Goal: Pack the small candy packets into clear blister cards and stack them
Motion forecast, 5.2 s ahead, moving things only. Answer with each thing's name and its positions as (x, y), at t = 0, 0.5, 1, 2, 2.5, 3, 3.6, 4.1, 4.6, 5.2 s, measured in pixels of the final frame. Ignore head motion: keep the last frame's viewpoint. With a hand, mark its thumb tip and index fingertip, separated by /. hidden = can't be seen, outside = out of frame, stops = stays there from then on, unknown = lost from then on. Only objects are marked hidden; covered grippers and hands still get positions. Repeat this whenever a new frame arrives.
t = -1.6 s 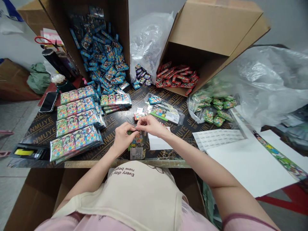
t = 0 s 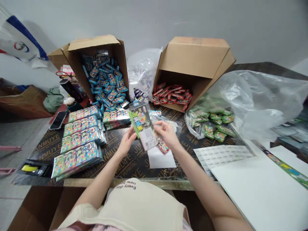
clear printed blister card: (143, 126) (135, 144) (130, 151) (140, 148) (140, 157) (138, 161) (139, 162) (129, 146) (128, 160) (121, 144)
red candy packet: (139, 132) (139, 132) (139, 132) (139, 132) (139, 132) (139, 132) (139, 132) (139, 132) (142, 125) (152, 119)
left hand: (135, 132)/(138, 127) (138, 150)/(146, 143) (137, 150)/(141, 147) (140, 154)/(139, 143) (133, 141)/(143, 143) (138, 150)/(138, 149) (138, 155)/(138, 156) (116, 142)/(115, 140) (138, 172)/(138, 150) (130, 150)/(128, 131)
right hand: (153, 126)/(154, 127) (139, 142)/(144, 135) (141, 146)/(144, 129) (142, 144)/(143, 138) (149, 139)/(145, 144) (145, 149)/(143, 147) (146, 153)/(144, 152) (139, 152)/(140, 146) (143, 129)/(143, 121) (142, 139)/(138, 125)

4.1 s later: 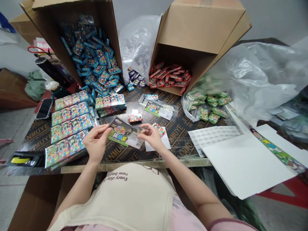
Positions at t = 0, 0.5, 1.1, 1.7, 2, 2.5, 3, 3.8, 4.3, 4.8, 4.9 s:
clear printed blister card: (125, 133) (126, 146) (118, 132) (122, 130) (124, 131) (124, 131) (124, 131) (127, 129) (127, 131) stops
blue candy packet: (136, 123) (135, 117) (137, 118) (142, 128) (142, 128) (140, 126) (137, 125) hidden hidden hidden hidden
red candy packet: (135, 117) (139, 111) (149, 104) stops
bunch of purple candy packets: (136, 78) (136, 78) (136, 78) (136, 78) (136, 78) (136, 78) (136, 78) (135, 80) (136, 85) (138, 90) (136, 89)
left hand: (111, 130)/(110, 127) (136, 156)/(135, 136) (127, 137)/(124, 118) (128, 137)/(125, 115) (129, 139)/(129, 117) (128, 138)/(126, 116) (128, 138)/(122, 116) (133, 136)/(135, 119) (133, 137)/(137, 122) stops
right hand: (136, 138)/(137, 132) (140, 115)/(140, 106) (138, 125)/(135, 111) (147, 134)/(138, 122) (146, 134)/(135, 123) (145, 133)/(134, 117) (139, 135)/(133, 116) (136, 85)/(134, 75) unknown

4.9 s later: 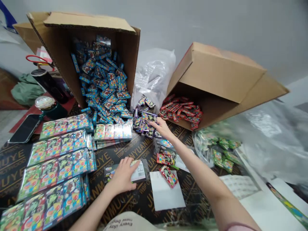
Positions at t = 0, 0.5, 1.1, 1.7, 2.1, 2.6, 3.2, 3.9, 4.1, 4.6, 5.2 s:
clear printed blister card: (127, 172) (128, 196) (126, 197) (126, 181) (133, 192) (123, 180) (123, 194) (128, 182) (128, 182) (123, 181) (123, 181)
red candy packet: (165, 158) (165, 158) (165, 158) (165, 158) (165, 158) (165, 156) (149, 179) (147, 179) hidden hidden hidden
purple candy packet: (150, 117) (152, 177) (151, 198) (160, 186) (159, 202) hidden hidden hidden hidden hidden hidden
left hand: (135, 186)/(140, 162) (147, 181)/(144, 174) (156, 208)/(144, 178) (133, 195)/(137, 164) (136, 206)/(139, 171) (131, 192)/(133, 163) (150, 193)/(140, 164) (132, 196)/(131, 164) (134, 193)/(131, 162) (134, 189)/(134, 169) (134, 187)/(134, 170)
right hand: (149, 122)/(149, 126) (158, 186)/(155, 168) (156, 216)/(155, 183) (154, 197)/(159, 175) (154, 226)/(151, 185) (160, 163)/(171, 149) (155, 203)/(155, 179) (151, 200)/(154, 168) (152, 200)/(153, 173) (165, 139)/(170, 137) (217, 150)/(221, 146)

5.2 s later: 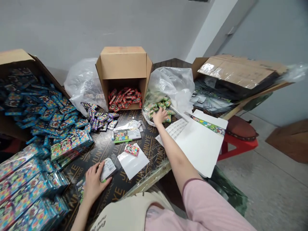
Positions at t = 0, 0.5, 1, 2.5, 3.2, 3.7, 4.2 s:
clear printed blister card: (99, 176) (94, 179) (96, 174) (107, 183) (108, 184) (111, 181) (112, 180)
green candy packet: (161, 115) (125, 156) (115, 154) (104, 167) hidden hidden hidden
left hand: (108, 175)/(104, 161) (116, 163)/(116, 160) (109, 172)/(103, 158) (96, 168)/(94, 162) (100, 166)/(99, 164) (100, 168)/(105, 166) (100, 168)/(107, 163)
right hand: (152, 113)/(155, 110) (130, 153)/(119, 147) (116, 164)/(111, 146) (108, 158)/(107, 151) (104, 162)/(106, 158) (118, 153)/(116, 152) (120, 154)/(122, 155)

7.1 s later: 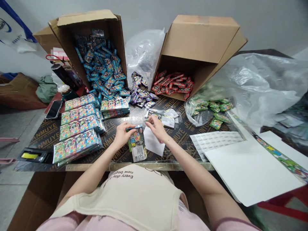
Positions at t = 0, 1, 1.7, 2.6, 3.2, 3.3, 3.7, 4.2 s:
clear printed blister card: (138, 144) (140, 147) (140, 146) (117, 103) stops
clear printed blister card: (161, 119) (161, 119) (161, 119) (161, 118) (151, 110) (140, 126) (137, 138) (133, 139)
left hand: (135, 129)/(136, 127) (136, 133)/(137, 134) (142, 138)/(139, 134) (146, 128)/(147, 121) (140, 123)/(140, 115) (136, 121)/(145, 119) (140, 136)/(146, 133) (138, 134)/(140, 132)
right hand: (145, 123)/(146, 122) (140, 133)/(142, 130) (144, 124)/(143, 122) (158, 127)/(160, 117) (159, 115)/(162, 115) (147, 125)/(152, 125) (140, 132)/(144, 126) (142, 133)/(144, 119)

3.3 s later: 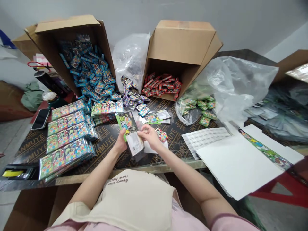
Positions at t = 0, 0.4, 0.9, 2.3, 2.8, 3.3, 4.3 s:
clear printed blister card: (130, 132) (126, 144) (122, 145) (131, 149) (132, 150) (132, 151) (118, 142)
left hand: (126, 126)/(136, 122) (131, 142)/(137, 137) (129, 139)/(132, 136) (128, 133)/(130, 132) (130, 137)/(130, 135) (132, 142)/(132, 141) (138, 141)/(137, 138)
right hand: (138, 129)/(144, 129) (131, 137)/(135, 131) (133, 137)/(135, 124) (138, 130)/(136, 134) (136, 135)/(137, 135) (137, 141)/(134, 140) (140, 117)/(140, 104)

